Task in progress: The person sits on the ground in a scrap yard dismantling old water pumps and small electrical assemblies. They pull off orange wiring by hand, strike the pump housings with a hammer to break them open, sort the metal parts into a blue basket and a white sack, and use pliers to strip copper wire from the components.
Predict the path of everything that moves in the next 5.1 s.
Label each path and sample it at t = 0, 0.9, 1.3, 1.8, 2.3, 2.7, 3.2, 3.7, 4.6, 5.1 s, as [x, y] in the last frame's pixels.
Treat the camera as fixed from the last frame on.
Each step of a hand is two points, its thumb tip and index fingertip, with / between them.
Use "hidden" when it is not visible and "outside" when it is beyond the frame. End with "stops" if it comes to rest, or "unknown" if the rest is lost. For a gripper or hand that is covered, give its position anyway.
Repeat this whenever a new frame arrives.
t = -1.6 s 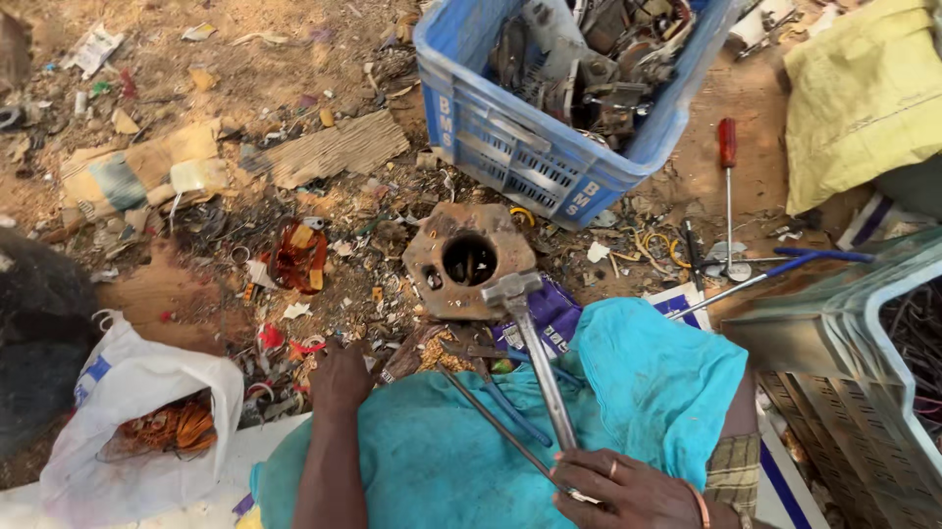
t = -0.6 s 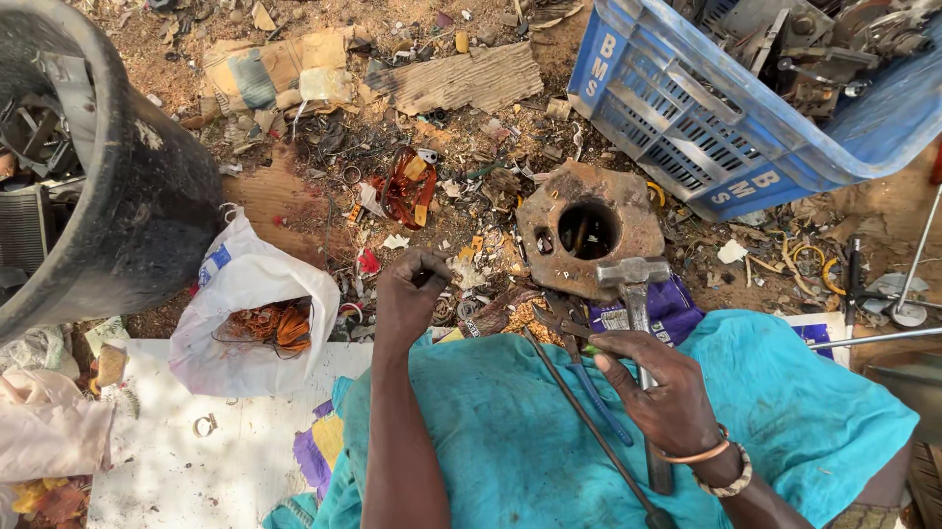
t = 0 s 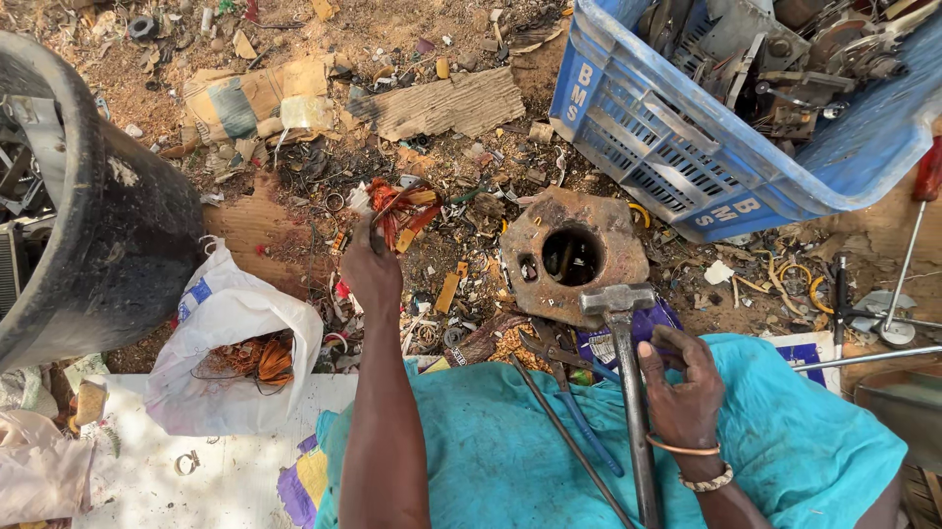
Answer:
steel-handled hammer: [629, 367] [629, 367] [629, 367] [629, 367] [629, 367] [629, 367] [629, 367] [614, 371] [516, 401] [516, 401]
orange copper winding bundle: [400, 210] [589, 331] [619, 333] [602, 358] [586, 421] [615, 419] [559, 360] [424, 330] [551, 322] [603, 329]
white plastic insulator piece: [361, 198] [533, 322] [430, 280] [426, 267] [253, 250] hidden hidden hidden hidden hidden
left hand: [374, 232]/[371, 218] [540, 336]/[532, 294] [394, 292]/[421, 258] [419, 280]/[418, 258] [250, 290]/[211, 244] [547, 305]/[538, 267] [522, 318]/[530, 308] [411, 293]/[428, 274] [524, 303]/[537, 298] [570, 332]/[573, 318]
right hand: [640, 345]/[658, 326] [577, 337]/[571, 321] [640, 334]/[630, 316] [621, 366]/[611, 346] [602, 427]/[594, 411] [628, 441]/[607, 408] [609, 369]/[589, 351] [596, 368]/[611, 342] [554, 353]/[569, 319] [599, 335]/[605, 305]

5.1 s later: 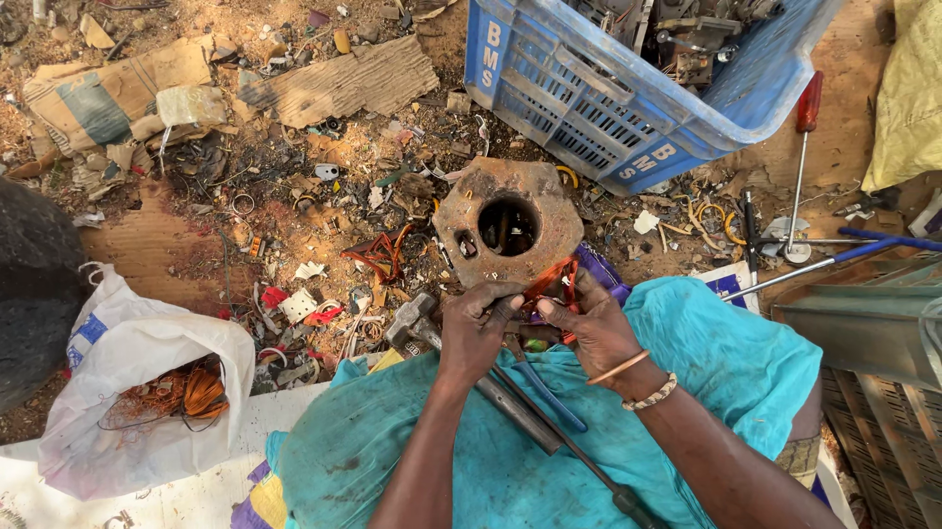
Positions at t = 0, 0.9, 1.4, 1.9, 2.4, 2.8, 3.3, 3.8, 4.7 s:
orange copper winding bundle: [553, 291] [575, 212] [592, 233] [592, 232] [711, 239] [843, 294] [740, 287] [421, 256] [390, 267]
left hand: [522, 300]/[522, 286] [477, 295]/[450, 261] [478, 292]/[448, 260] [478, 290]/[446, 259] [737, 447]/[716, 413] outside [742, 443]/[736, 419] [416, 276]/[397, 257] [371, 276]/[362, 256]
right hand: [551, 297]/[552, 268] [570, 236]/[587, 201] [572, 244]/[589, 215] [570, 230]/[597, 187] [713, 266]/[715, 220] [939, 301]/[872, 252] [810, 293]/[759, 259] [613, 306]/[590, 280] [593, 268]/[576, 261]

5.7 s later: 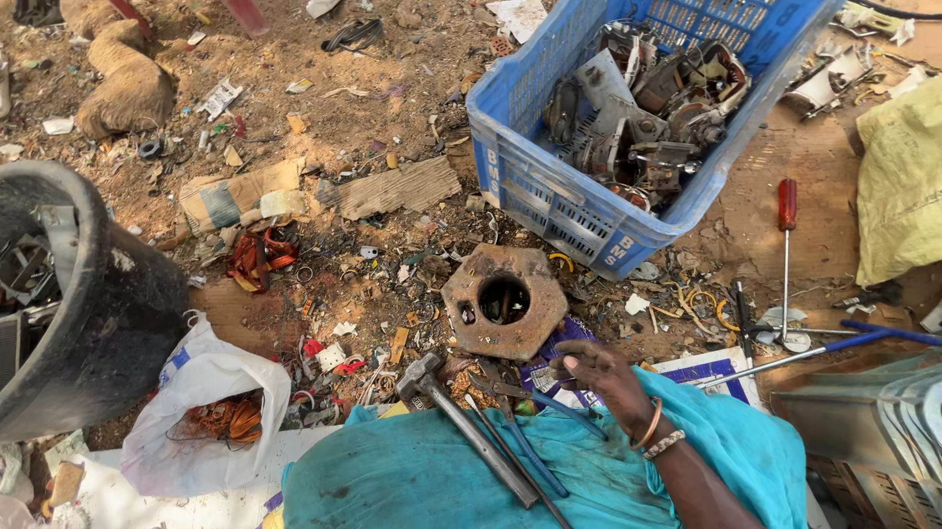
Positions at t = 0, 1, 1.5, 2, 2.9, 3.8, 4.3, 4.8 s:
dark oval metal plate: [562, 110] [557, 118] [543, 142] [538, 151] [429, 84] outside hidden hidden
thin wire strand: hidden hidden hidden hidden hidden hidden outside [465, 373]
left hand: outside [547, 107]/[548, 96] [544, 142]/[554, 89] [545, 118]/[543, 105] [382, 86]/[382, 77] outside [100, 314]/[116, 285] [476, 331]/[486, 301]
right hand: [570, 361]/[558, 352] [523, 390]/[509, 386] unknown

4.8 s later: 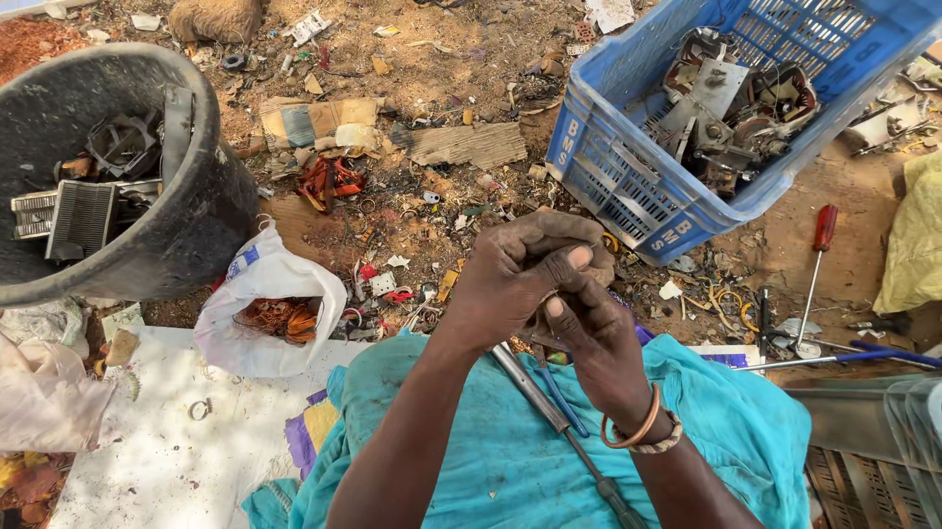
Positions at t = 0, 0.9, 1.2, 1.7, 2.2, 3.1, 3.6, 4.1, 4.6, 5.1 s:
thin wire strand: [556, 291] [595, 327] [561, 324] [629, 284] [562, 351] [545, 365] [536, 373] [567, 369] [600, 365] [593, 379]
left hand: [581, 252]/[590, 232] [545, 316]/[565, 322] [546, 294]/[557, 292] [571, 382]/[568, 380] [521, 290]/[532, 309] [542, 308]/[554, 320] [482, 300]/[504, 320] [569, 342]/[562, 316] [576, 399]/[564, 388] [572, 403]/[567, 403]
right hand: [551, 304]/[542, 276] [691, 287]/[671, 288] [557, 355]/[547, 358] [622, 309]/[603, 317] [571, 358]/[558, 350] [583, 340]/[543, 330] [584, 353]/[528, 361] [591, 347]/[553, 336] [639, 314]/[610, 329] [605, 333]/[593, 329]

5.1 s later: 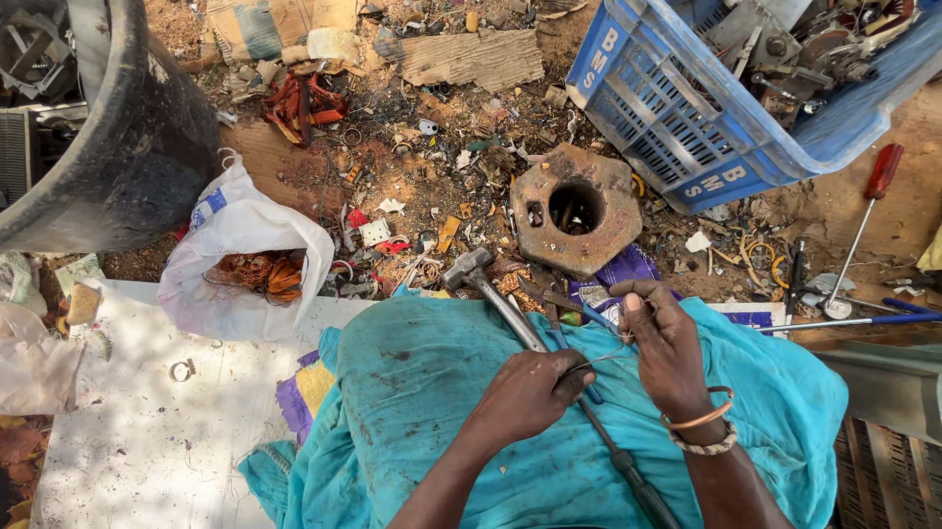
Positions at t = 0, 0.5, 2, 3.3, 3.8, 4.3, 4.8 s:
thin wire strand: [615, 347] [577, 336] [600, 325] hidden hidden hidden hidden
white plastic bag of copper wire: [244, 260] [244, 260] [244, 260] [262, 263] [223, 289] [215, 252] [215, 252]
left hand: [591, 374]/[584, 371] [571, 314]/[568, 300] [593, 331]/[596, 315] [229, 311]/[197, 331] [179, 359]/[144, 367] [354, 218]/[315, 195] [779, 67]/[781, 57]
right hand: [633, 296]/[618, 289] [579, 356]/[573, 325] [606, 339]/[607, 325] [620, 352]/[600, 342] [602, 356]/[585, 349] [610, 288]/[602, 282] [552, 294]/[558, 296]

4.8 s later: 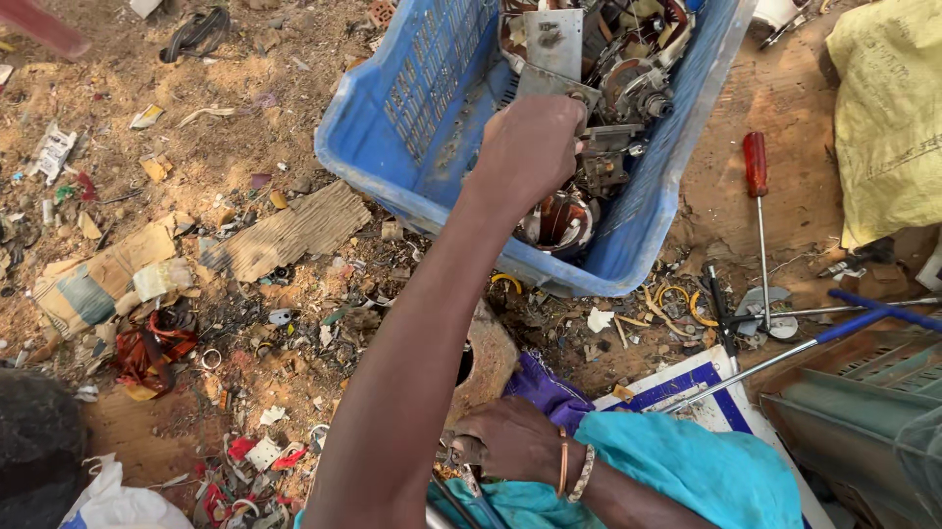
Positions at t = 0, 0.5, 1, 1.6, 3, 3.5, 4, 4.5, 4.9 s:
round motor stator with copper windings: [559, 220] [559, 220] [559, 220] [559, 220] [551, 217] [343, 238] [385, 380] [376, 375] [375, 365]
small metal scrap piece: hidden hidden [546, 86] [32, 308] hidden hidden hidden hidden hidden
left hand: [568, 138]/[567, 126] [568, 169]/[562, 139] [580, 151]/[570, 140] [73, 324]/[86, 319] [562, 163]/[566, 165] [314, 255]/[275, 266] [376, 403]/[351, 417] [357, 379]/[346, 354] [329, 366]/[345, 346]
right hand: [461, 451]/[473, 444] [459, 452]/[455, 441] [461, 441]/[450, 434] [467, 420]/[466, 406] [453, 419]/[440, 399] [463, 379]/[461, 372] [506, 334]/[504, 327] [471, 369]/[467, 356] [471, 341]/[477, 343]

